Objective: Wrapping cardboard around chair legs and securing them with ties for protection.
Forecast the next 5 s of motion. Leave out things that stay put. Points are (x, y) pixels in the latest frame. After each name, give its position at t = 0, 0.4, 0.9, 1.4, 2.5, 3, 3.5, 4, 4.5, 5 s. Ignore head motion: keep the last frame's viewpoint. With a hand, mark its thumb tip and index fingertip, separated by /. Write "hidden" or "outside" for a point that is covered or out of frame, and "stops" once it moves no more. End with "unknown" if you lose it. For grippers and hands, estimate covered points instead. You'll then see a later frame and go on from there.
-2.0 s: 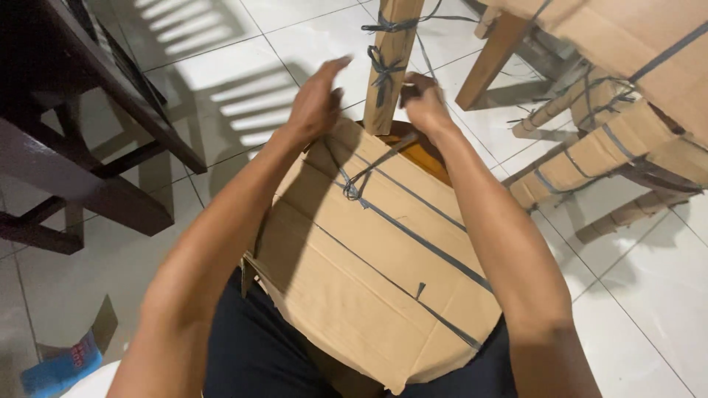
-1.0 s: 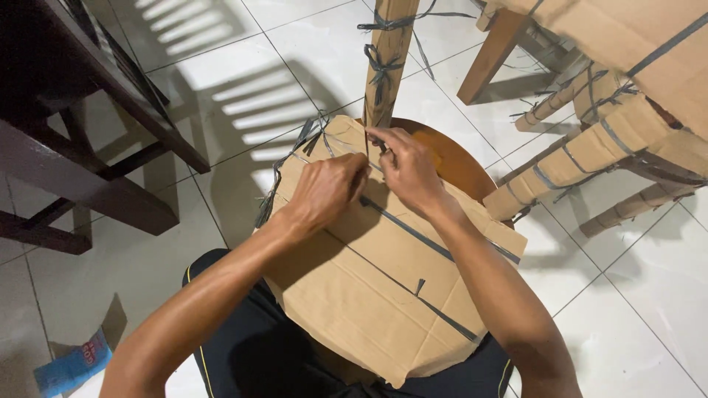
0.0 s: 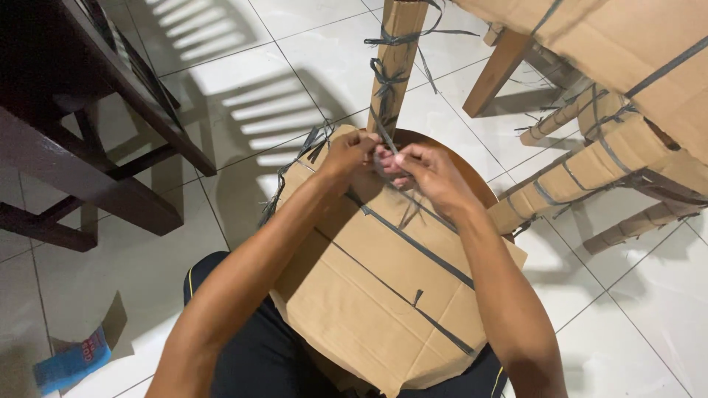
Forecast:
dark grey plastic tie string: (389, 147) (377, 154) (383, 128) (384, 125) (379, 113) (378, 118) (375, 127) (371, 128) (369, 132) (375, 127)
left hand: (376, 138)/(379, 140) (361, 126)/(364, 138) (357, 94)/(355, 101) (371, 87)/(374, 106) (340, 94)/(345, 99) (329, 90)/(339, 99) (377, 160)/(385, 155) (362, 142)/(367, 92) (353, 130)/(363, 116) (373, 121)/(370, 138)
right hand: (394, 160)/(391, 166) (394, 190)/(390, 201) (428, 103)/(421, 106) (346, 66)/(345, 73) (396, 121)/(394, 122) (394, 124)/(391, 137) (371, 136)/(372, 129) (382, 127)/(375, 131) (381, 132)/(373, 132) (385, 128)/(375, 125)

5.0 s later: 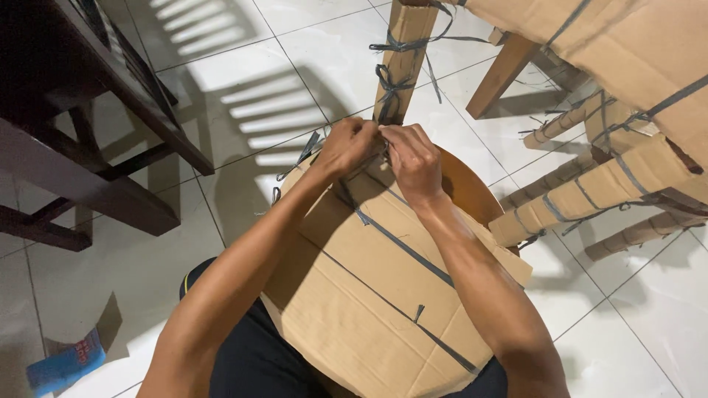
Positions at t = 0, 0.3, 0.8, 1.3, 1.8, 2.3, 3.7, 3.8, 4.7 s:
dark grey plastic tie string: (379, 135) (376, 141) (382, 146) (380, 148) (398, 124) (380, 132) (385, 128) (385, 125) (373, 134)
left hand: (377, 128)/(374, 145) (379, 126)/(379, 137) (335, 117)/(338, 115) (350, 127)/(356, 131) (391, 139)/(397, 134) (370, 131)/(364, 141) (376, 132)/(379, 128) (376, 134)/(378, 130) (384, 121)/(384, 126)
right hand: (390, 137)/(380, 134) (386, 141)/(377, 137) (406, 134)/(404, 137) (393, 124)/(395, 129) (382, 137)/(382, 142) (388, 127)/(385, 140) (384, 139)/(381, 135) (385, 139)/(382, 135) (390, 131)/(384, 132)

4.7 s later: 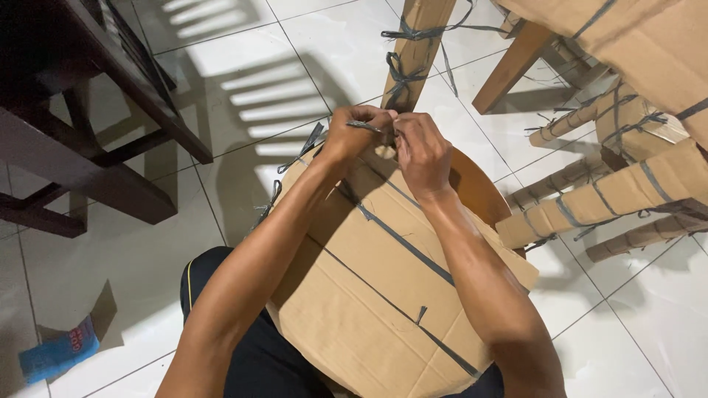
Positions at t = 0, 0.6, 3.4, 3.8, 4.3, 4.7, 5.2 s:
dark grey plastic tie string: (382, 128) (394, 124) (408, 159) stops
left hand: (395, 115)/(395, 120) (369, 115)/(373, 115) (348, 123)/(345, 118) (199, 240)/(199, 227) outside (181, 346)/(137, 357) (140, 335)/(130, 340)
right hand: (401, 125)/(395, 127) (411, 130)/(414, 136) outside (452, 347)/(463, 312) unknown

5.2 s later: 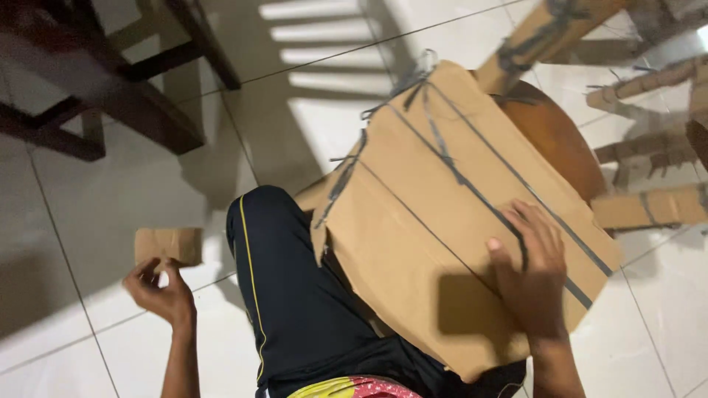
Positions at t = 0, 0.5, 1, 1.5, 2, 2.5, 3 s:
small brown cardboard piece: (168, 245) (326, 255) (456, 235) (452, 237) (459, 242) (464, 232) (441, 191)
left hand: (165, 259)/(155, 262) (289, 253)/(263, 222) (425, 210)/(420, 175) (423, 207)/(423, 166) (428, 209)/(419, 174) (440, 210)/(436, 172) (633, 348)/(648, 323)
right hand: (493, 241)/(504, 216) (495, 252)/(508, 222) (491, 281)/(498, 235) (478, 267)/(471, 250) (483, 272)/(479, 253) (466, 275)/(496, 222) (447, 244)/(484, 190)

